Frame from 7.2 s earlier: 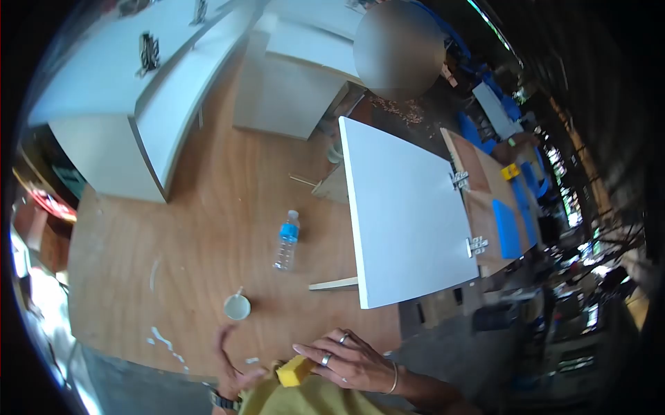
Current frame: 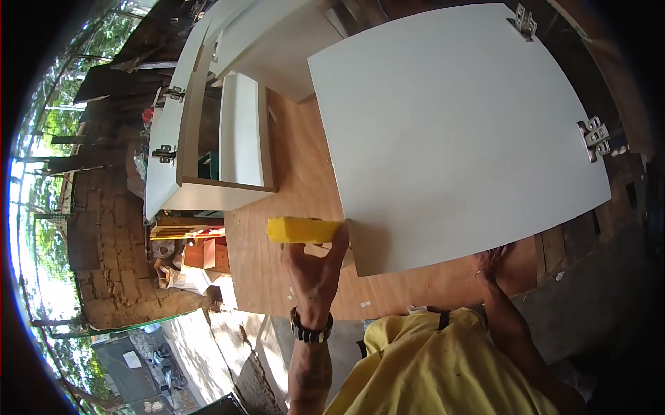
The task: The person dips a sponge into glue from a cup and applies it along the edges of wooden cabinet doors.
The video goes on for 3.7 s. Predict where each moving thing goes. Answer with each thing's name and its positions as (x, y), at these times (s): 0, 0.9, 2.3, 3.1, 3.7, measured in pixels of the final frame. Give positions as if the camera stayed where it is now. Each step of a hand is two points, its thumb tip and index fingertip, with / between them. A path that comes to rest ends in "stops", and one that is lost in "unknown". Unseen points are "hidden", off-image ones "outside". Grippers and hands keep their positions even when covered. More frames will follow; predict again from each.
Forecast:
yellow sponge: (304, 230) (306, 257) (289, 266) (299, 214) (252, 137)
left hand: (341, 234)/(321, 228) (344, 249)/(321, 241) (323, 258)/(301, 252) (335, 210)/(320, 206) (283, 128)/(280, 131)

